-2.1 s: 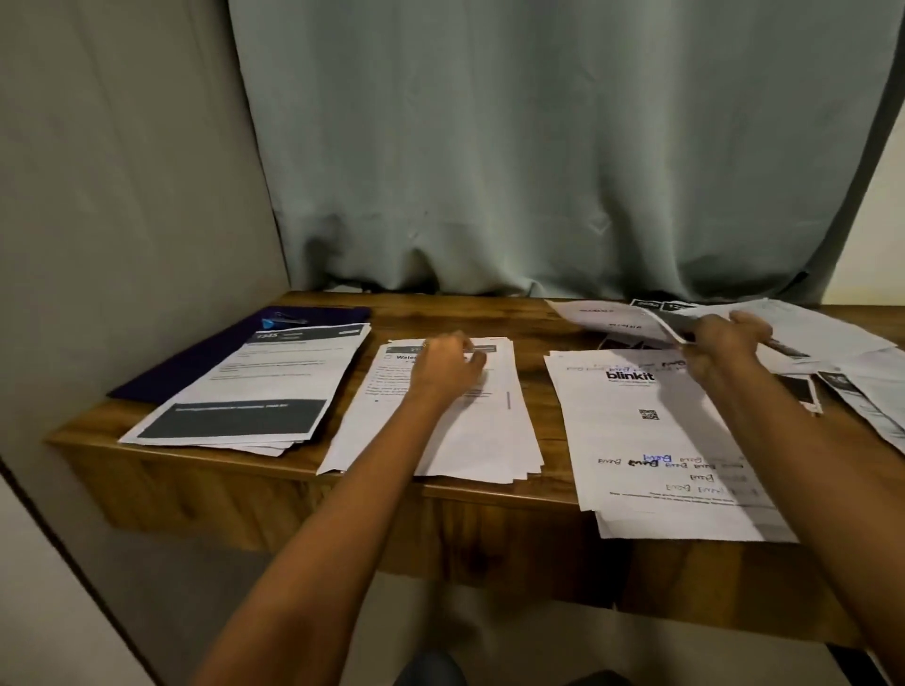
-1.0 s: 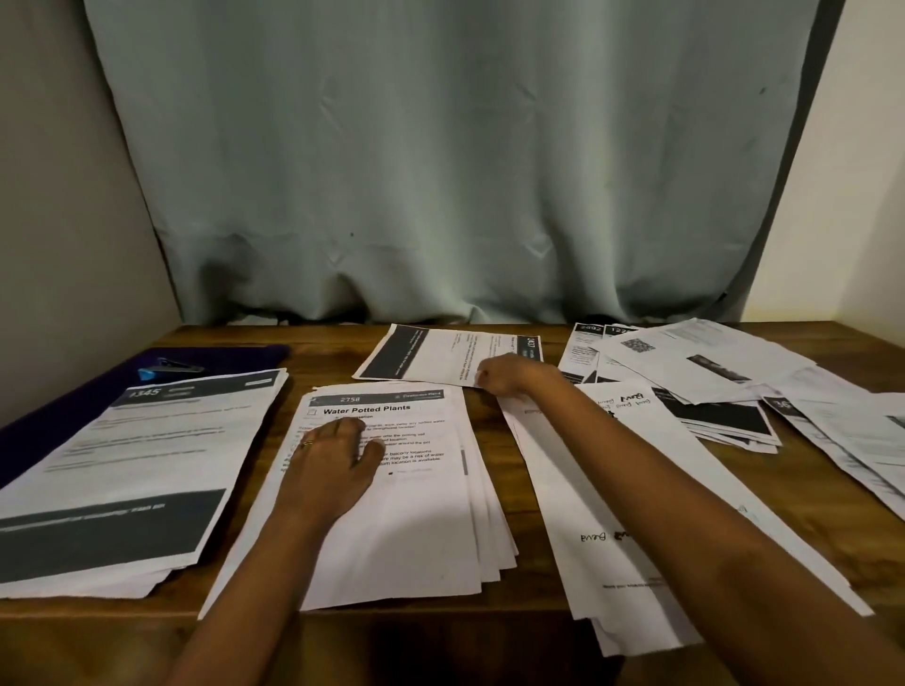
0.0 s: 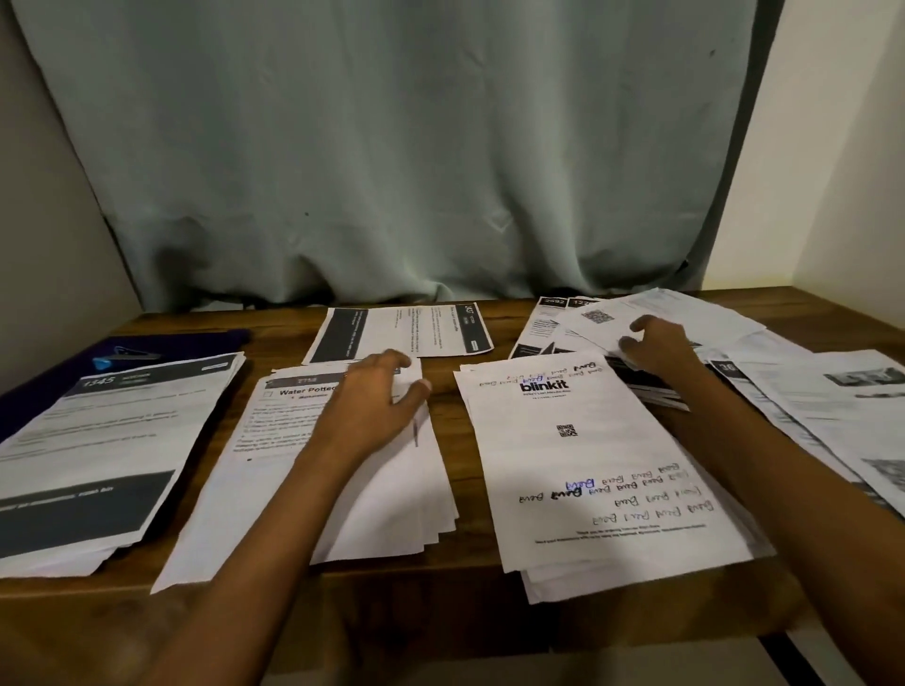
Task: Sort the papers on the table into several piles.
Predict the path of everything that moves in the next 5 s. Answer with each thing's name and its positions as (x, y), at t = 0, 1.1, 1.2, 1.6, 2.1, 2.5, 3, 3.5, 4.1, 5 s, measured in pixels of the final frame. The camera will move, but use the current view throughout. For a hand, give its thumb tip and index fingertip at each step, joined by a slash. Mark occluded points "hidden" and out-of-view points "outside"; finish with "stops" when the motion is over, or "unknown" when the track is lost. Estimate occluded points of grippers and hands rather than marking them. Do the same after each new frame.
sheet with QR code and one X-ray image: (653, 317) (613, 331) (612, 333) (610, 319) (643, 285) (681, 260) (557, 388) (542, 422) (538, 433) (538, 434)
left hand: (428, 377)/(409, 354) (552, 405)/(533, 378) (552, 405)/(533, 378) (551, 405)/(531, 379) (547, 406)/(529, 382) (540, 379)/(531, 379) (477, 388)/(466, 367) (454, 468)/(416, 428) stops
right hand: (624, 337)/(636, 327) (630, 362)/(670, 349) (630, 366)/(671, 352) (654, 365)/(667, 356) (692, 350)/(699, 341) (715, 350)/(720, 335) (666, 439)/(654, 421) (652, 460)/(634, 437) (633, 451)/(638, 450) (630, 451)/(645, 427)

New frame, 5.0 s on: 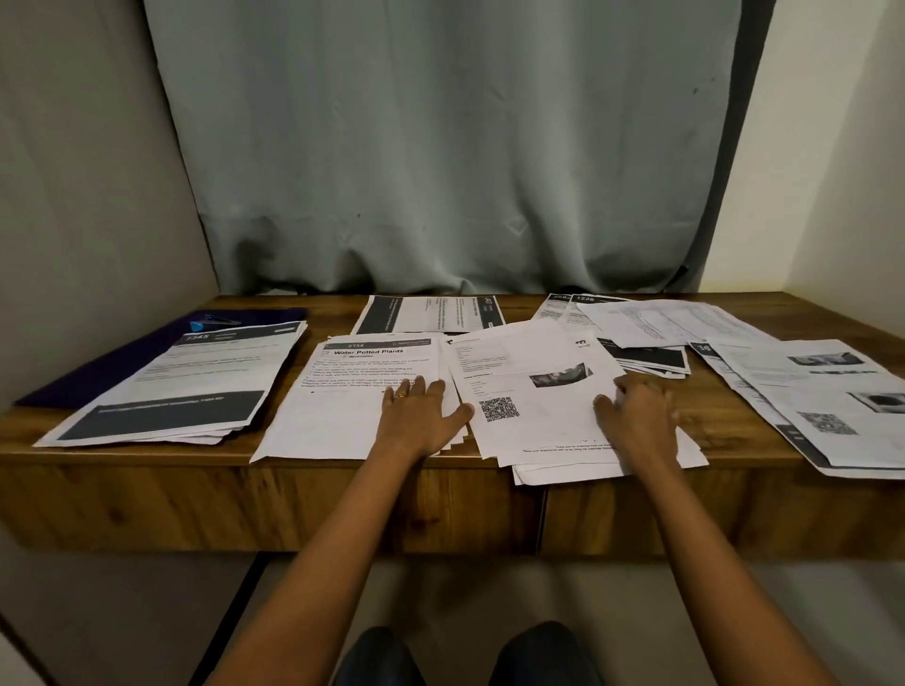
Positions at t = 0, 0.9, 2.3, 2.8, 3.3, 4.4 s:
sheet with QR code and one X-ray image: (537, 389) (582, 347) (621, 301) (486, 306) (407, 290) (188, 375)
left hand: (469, 404)/(441, 379) (557, 367)/(528, 338) (473, 364)/(442, 337) (273, 400)/(236, 371) (258, 414)/(237, 390) (199, 407)/(205, 388)
right hand: (605, 395)/(620, 380) (669, 370)/(673, 360) (713, 330)/(719, 319) (562, 323)/(568, 315) (474, 309)/(482, 301) (232, 386)/(253, 396)

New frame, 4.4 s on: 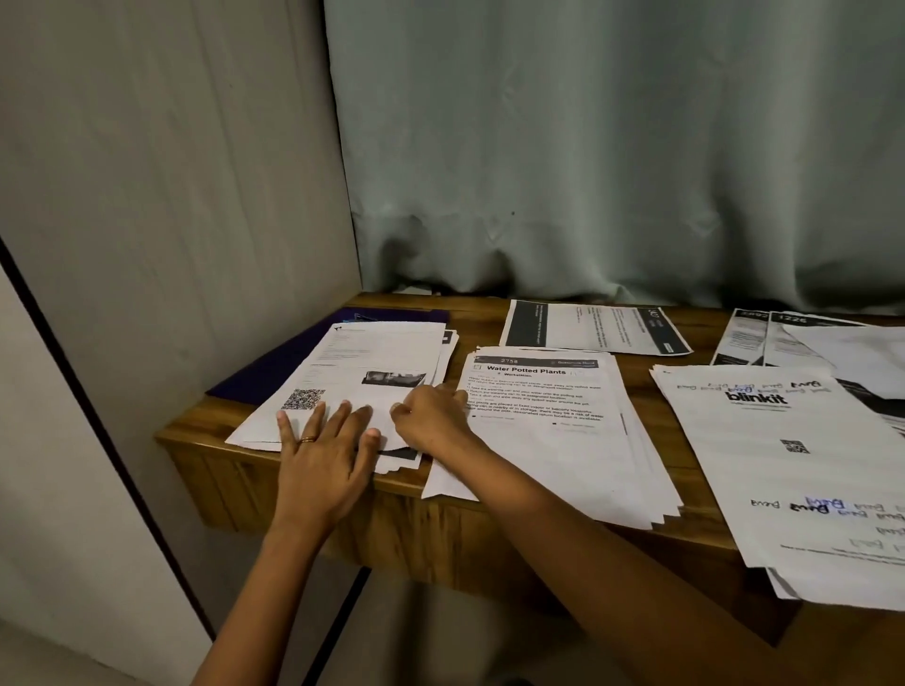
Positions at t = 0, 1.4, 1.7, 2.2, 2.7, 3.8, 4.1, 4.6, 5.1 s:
sheet with QR code and one X-ray image: (353, 385) (387, 373) stops
text sheet with pen notes: (863, 356) (863, 356) (863, 356) outside outside outside outside outside outside
left hand: (373, 429)/(369, 400) (664, 401)/(646, 378) (666, 397)/(646, 374) (767, 394)/(739, 365) (799, 428)/(751, 392) (792, 429)/(748, 393) (785, 431)/(745, 393) (872, 407)/(816, 376) outside
right hand: (394, 401)/(410, 411) (672, 343)/(692, 348) (704, 336)/(716, 344) (844, 373)/(881, 382) (851, 376)/(866, 383) outside outside outside outside

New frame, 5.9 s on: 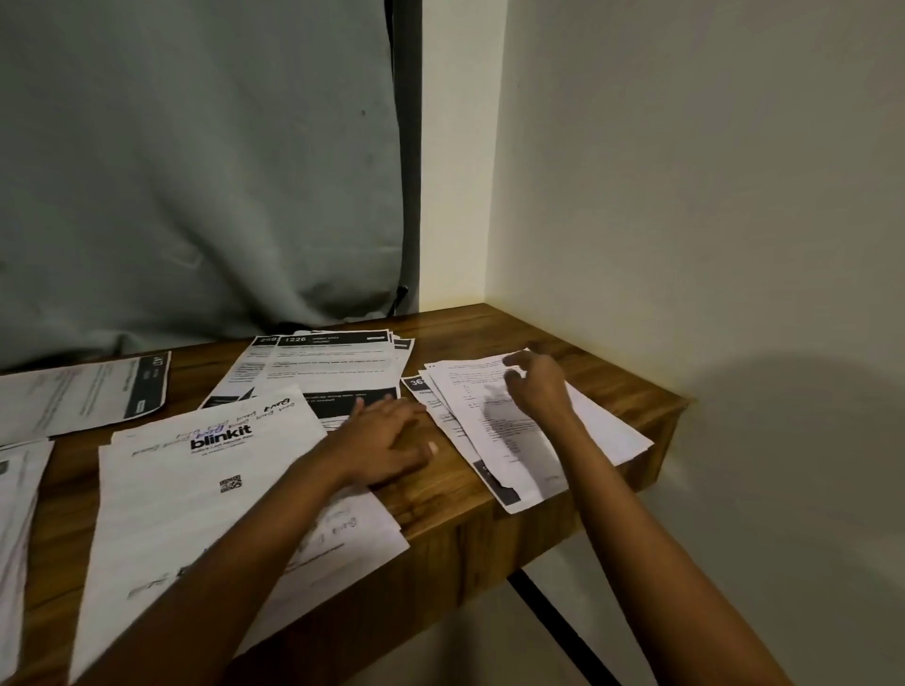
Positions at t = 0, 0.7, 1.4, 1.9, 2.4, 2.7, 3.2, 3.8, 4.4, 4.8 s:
dark-banded sheet numbered 1226: (328, 371) (327, 369) (338, 353) (324, 237) (128, 306) (42, 373) (24, 391) (39, 399) outside outside
left hand: (437, 441)/(429, 400) (324, 440)/(306, 410) (324, 436)/(303, 408) (242, 373)/(241, 371) (57, 406)/(52, 387) outside outside (49, 444)/(42, 427) (69, 442)/(52, 424) (117, 404)/(96, 380)
right hand: (510, 374)/(506, 363) (364, 398)/(391, 393) (409, 359)/(410, 362) (391, 330)/(411, 314) (207, 397)/(234, 374) (183, 388)/(189, 387) (116, 399)/(139, 385) (166, 383)/(187, 373) (147, 410)/(160, 392) (215, 365)/(230, 359)

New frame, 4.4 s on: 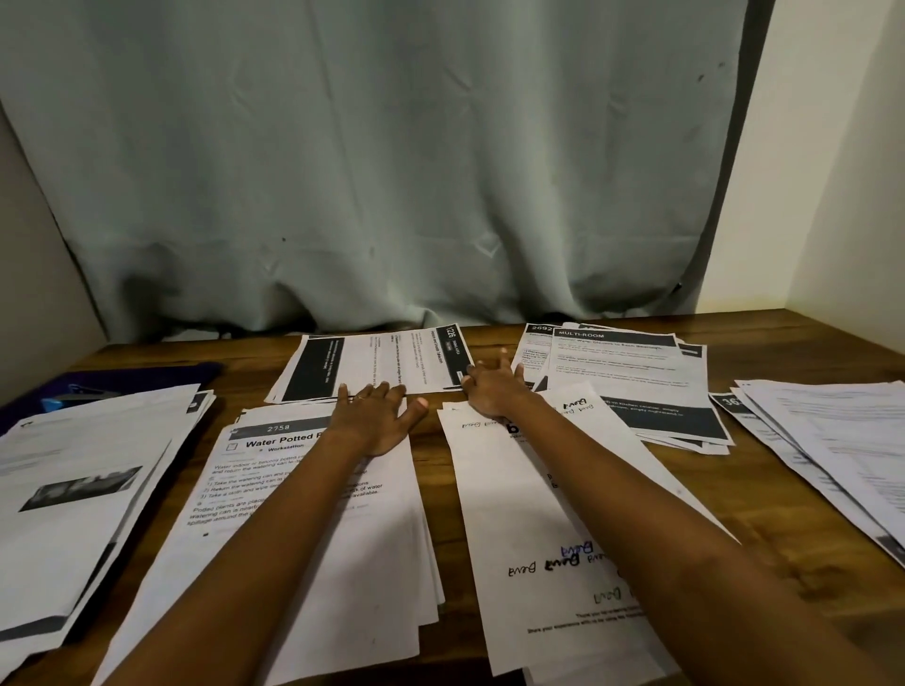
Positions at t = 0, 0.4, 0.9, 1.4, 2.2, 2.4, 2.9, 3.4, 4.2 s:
dark-banded sheet headed Multi-Room: (625, 378) (625, 378) (616, 371) (628, 374) (657, 281) (564, 318) (466, 358) (425, 366) (392, 354)
left hand: (422, 401)/(402, 382) (467, 378)/(443, 352) (578, 441)/(547, 402) (572, 439)/(546, 403) (552, 366)/(531, 361) (489, 334)/(468, 325) (385, 348)/(362, 329) (384, 380)/(372, 353) (397, 387)/(387, 365)
right hand: (464, 383)/(467, 367) (528, 352)/(535, 346) (646, 395)/(668, 387) (658, 402)/(706, 384) (667, 327)/(680, 321) (566, 353)/(585, 340) (414, 365)/(449, 358) (483, 351)/(486, 357) (481, 352)/(494, 348)

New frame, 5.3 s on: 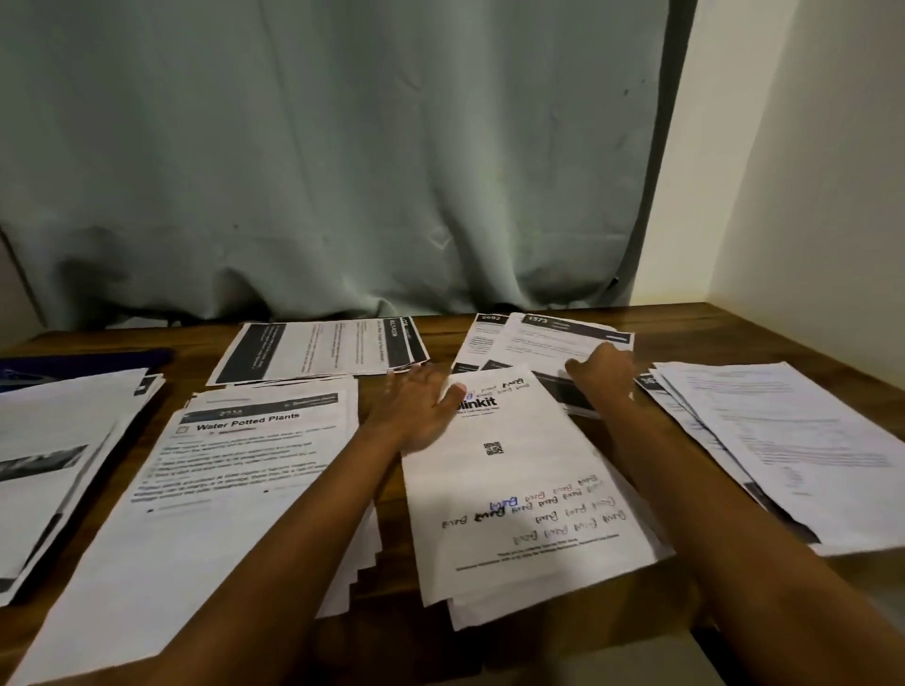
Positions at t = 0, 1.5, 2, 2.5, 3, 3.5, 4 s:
dark-banded sheet numbered 1573: (554, 354) (603, 262) (461, 298) (349, 337) (340, 338) (330, 345) (338, 350)
plain white text sheet: hidden (577, 369) (577, 369) (577, 369) (577, 369) (577, 369) (550, 356)
left hand: (463, 386)/(453, 364) (493, 402)/(472, 382) (391, 335)/(371, 305) (317, 368)/(294, 334) (325, 364)/(324, 346) (330, 365)/(315, 361) (495, 391)/(481, 371)
right hand: (569, 357)/(594, 360) (645, 308)/(662, 304) (465, 339)/(489, 329) (327, 361)/(336, 352) (357, 366)/(337, 361) (423, 369)/(415, 355) (585, 366)/(601, 365)

